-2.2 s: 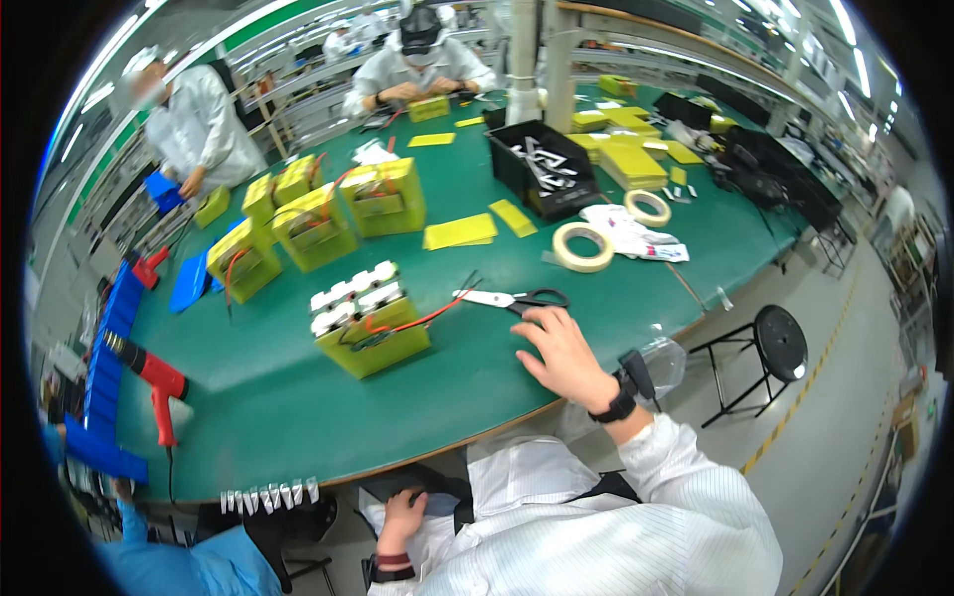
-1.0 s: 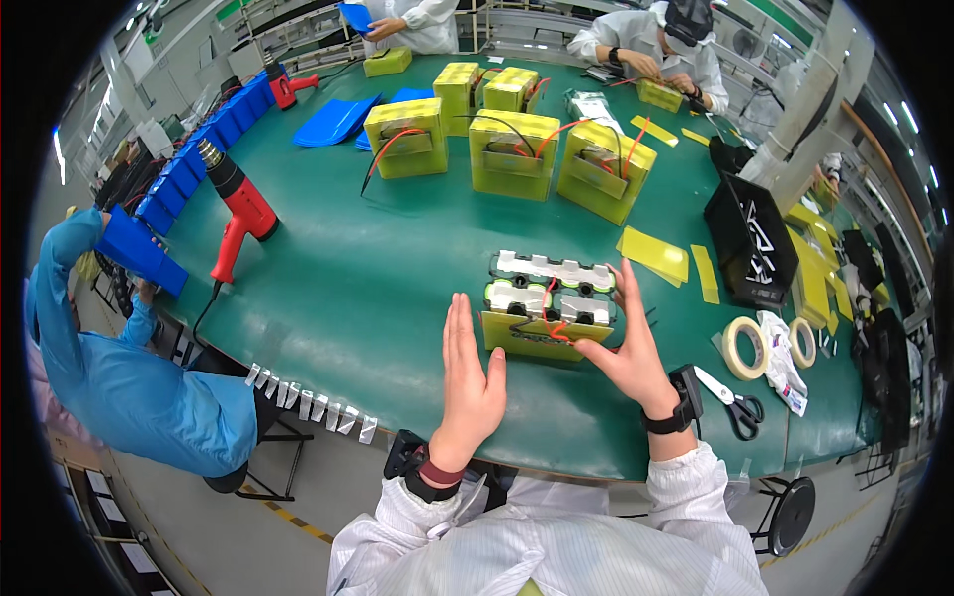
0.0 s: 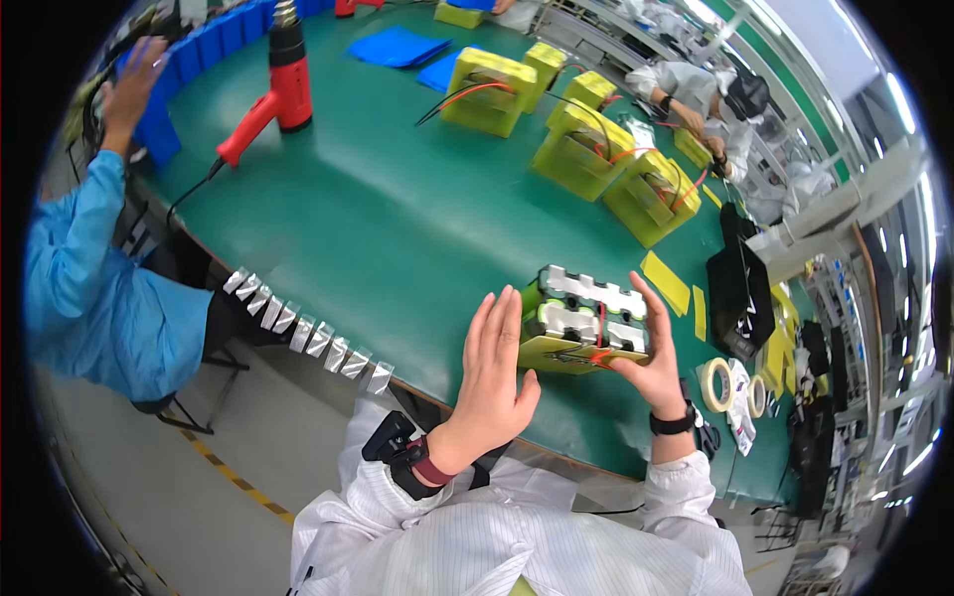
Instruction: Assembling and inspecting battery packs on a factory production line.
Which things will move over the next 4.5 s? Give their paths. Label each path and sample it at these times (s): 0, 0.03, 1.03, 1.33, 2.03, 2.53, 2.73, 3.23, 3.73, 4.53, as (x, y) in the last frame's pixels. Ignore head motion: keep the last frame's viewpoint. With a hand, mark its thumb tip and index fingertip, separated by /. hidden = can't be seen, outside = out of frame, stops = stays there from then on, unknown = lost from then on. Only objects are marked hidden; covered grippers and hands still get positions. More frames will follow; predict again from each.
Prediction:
green-cell battery pack with yellow board and wires: (584, 323) (582, 324) (480, 323) (476, 318) (485, 319) (488, 322) (499, 324) (504, 333) (497, 334) (485, 340)
strip of clear filament tape: (380, 377) (380, 377) (380, 377) (380, 377) (380, 377) (380, 377) (380, 377) (382, 377) (427, 361) (502, 332)
left hand: (523, 371)/(511, 298) (519, 372)/(504, 299) (494, 386)/(490, 352) (503, 381)/(495, 350) (508, 385)/(508, 334) (498, 408)/(499, 360) (424, 426)/(422, 416) (391, 387)/(391, 396) (480, 355)/(468, 349) (506, 329)/(505, 318)
right hand: (606, 366)/(641, 282) (611, 369)/(647, 282) (544, 357)/(533, 326) (542, 357)/(529, 321) (544, 355)/(532, 322) (542, 352)/(534, 322) (542, 351)/(537, 324) (535, 348)/(533, 322) (542, 347)/(535, 322) (545, 348)/(529, 321)

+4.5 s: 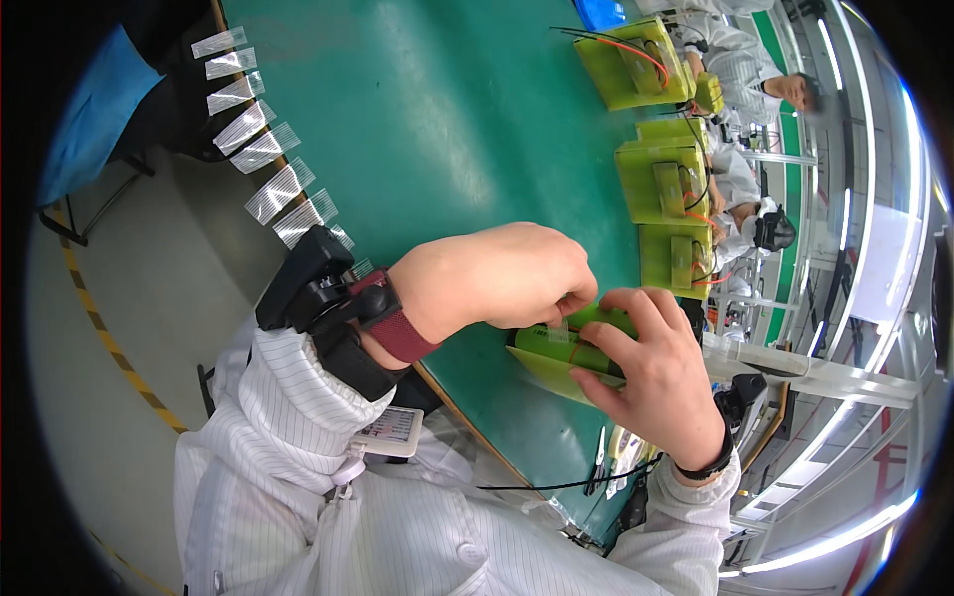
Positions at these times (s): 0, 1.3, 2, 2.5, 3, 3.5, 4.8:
green-cell battery pack with yellow board and wires: (581, 355) (587, 353) (589, 354) (582, 352) (574, 349) (580, 350) (601, 353)
strip of clear filament tape: (359, 270) (359, 270) (359, 270) (359, 270) (359, 270) (359, 270) (349, 287)
left hand: (546, 319)/(552, 307) (565, 301)/(552, 294) (540, 315)/(556, 299) (513, 342)/(553, 303) (507, 356)/(551, 309) (507, 356)/(544, 307) (330, 280)/(337, 286)
right hand: (590, 372)/(599, 340) (589, 372)/(599, 340) (586, 367)/(599, 338) (586, 365)/(599, 341) (580, 365)/(592, 335) (577, 372)/(590, 340) (403, 330)/(377, 275)

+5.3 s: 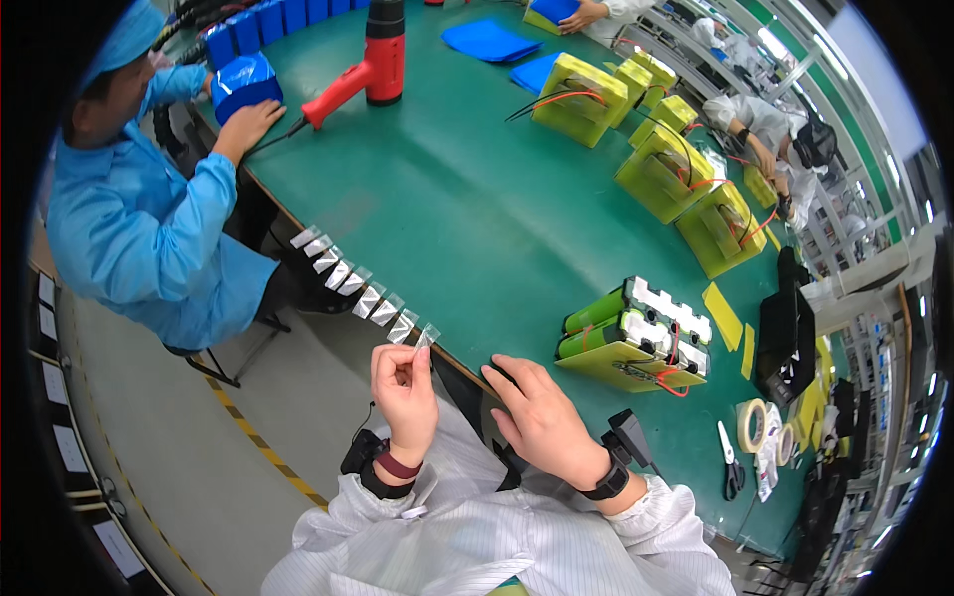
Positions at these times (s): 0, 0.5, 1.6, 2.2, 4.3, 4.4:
green-cell battery pack with yellow board and wires: (637, 338) (637, 338) (626, 330) (603, 330) (586, 271) (586, 271)
strip of clear filament tape: (426, 338) (442, 376) (712, 332) (712, 333) (562, 429) (565, 425)
left hand: (422, 349)/(419, 358) (418, 386)/(410, 394) (581, 361)/(596, 246) (574, 352)/(582, 270) (522, 327)/(531, 282) (524, 321)/(530, 281)
right hand: (501, 411)/(492, 367) (488, 413)/(496, 364) (658, 392)/(699, 338) (688, 356)/(682, 319) (542, 500)/(546, 444) (556, 485)/(578, 425)

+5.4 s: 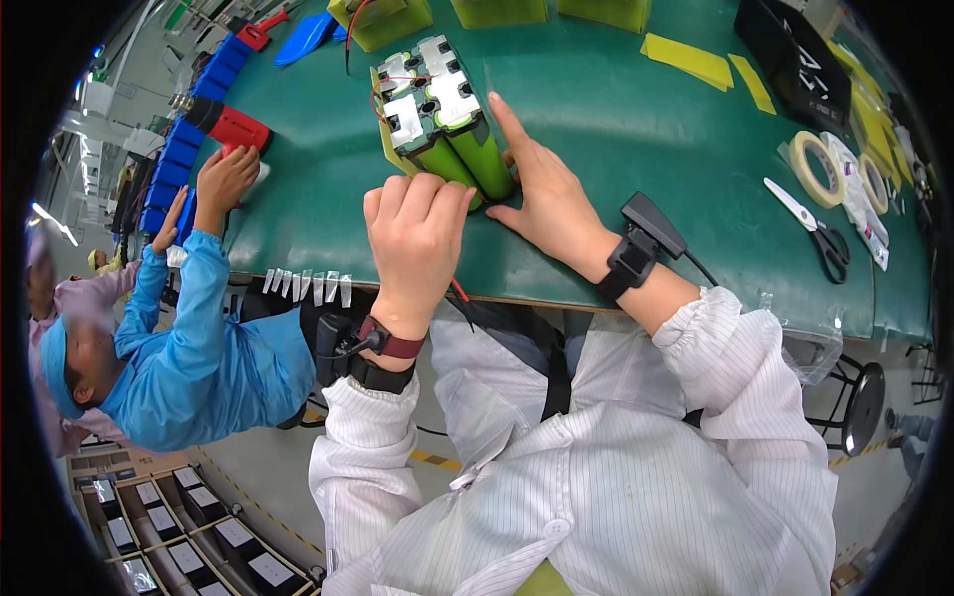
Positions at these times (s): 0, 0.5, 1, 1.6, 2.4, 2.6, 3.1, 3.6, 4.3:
strip of clear filament tape: (480, 138) (495, 75) (483, 205) (476, 184) hidden hidden hidden hidden hidden
left hand: (469, 195)/(461, 193) (456, 191)/(459, 186) (462, 176)/(457, 176) (466, 175)/(457, 177) (465, 170)/(457, 173) (466, 169)/(456, 172) (465, 172)/(456, 174) (464, 172)/(456, 174) (457, 177)/(449, 178)
right hand: (497, 210)/(501, 99) (498, 201)/(508, 96) (504, 201)/(508, 193) (488, 189)/(500, 179) (486, 186)/(495, 182) (488, 209)/(491, 191) (484, 232)/(485, 186) (482, 236)/(483, 190) (481, 227)/(481, 187)

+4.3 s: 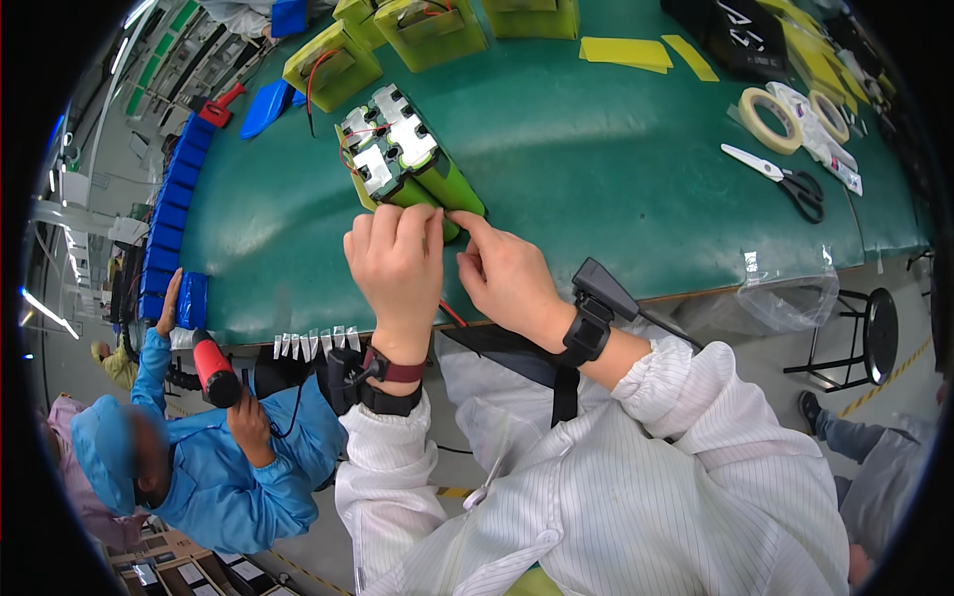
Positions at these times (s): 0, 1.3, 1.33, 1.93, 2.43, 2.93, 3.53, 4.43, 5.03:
green-cell battery pack with yellow board and wires: (408, 161) (415, 164) (414, 164) (431, 159) (429, 149) (426, 149) (421, 147) (436, 143) (428, 154)
left hand: (434, 216)/(426, 218) (457, 228)/(379, 209) (459, 227)/(381, 209) (469, 230)/(394, 204) (467, 221)/(391, 193) (470, 220)/(396, 192) (472, 217)/(394, 189) (488, 209)/(392, 183) (458, 229)/(381, 202)
right hand: (466, 258)/(458, 221) (511, 270)/(496, 199) (517, 263)/(504, 191) (493, 238)/(494, 205) (483, 226)/(486, 220) (489, 221)/(493, 217) (512, 204)/(516, 204) (520, 215)/(499, 171) (482, 214)/(483, 177)

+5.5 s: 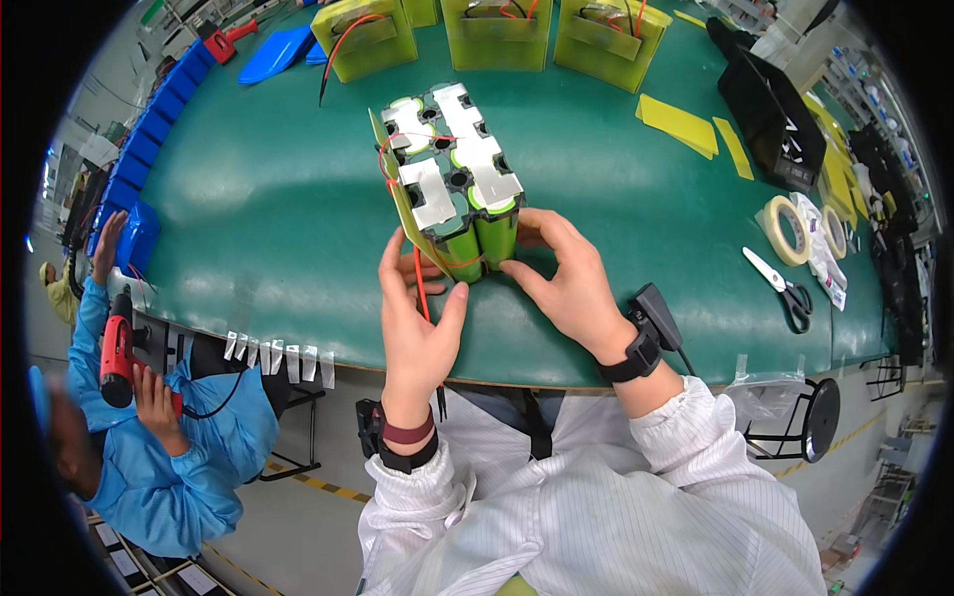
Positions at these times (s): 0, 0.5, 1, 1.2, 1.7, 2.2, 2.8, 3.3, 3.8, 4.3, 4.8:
green-cell battery pack with yellow board and wires: (450, 179) (466, 175) (512, 178) (505, 179) (504, 178) (502, 179) (507, 185) (532, 193) (540, 195) (540, 198) (527, 223)
left hand: (458, 287)/(397, 229) (502, 321)/(464, 241) (480, 281)/(482, 263) (439, 234)/(396, 187) (483, 246)/(426, 181) (461, 228)/(420, 160) (473, 233)/(430, 167) (507, 229)/(454, 180) (516, 223)/(466, 174) (515, 221)/(467, 177) (475, 216)/(463, 210)
right hand: (505, 269)/(510, 215) (489, 279)/(530, 189) (560, 250)/(592, 149) (552, 241)/(575, 134) (550, 230)/(573, 134) (549, 229)/(566, 140) (557, 231)/(560, 141) (586, 215)/(566, 150) (590, 209)/(570, 158) (589, 211)/(571, 160) (579, 223)/(558, 184)

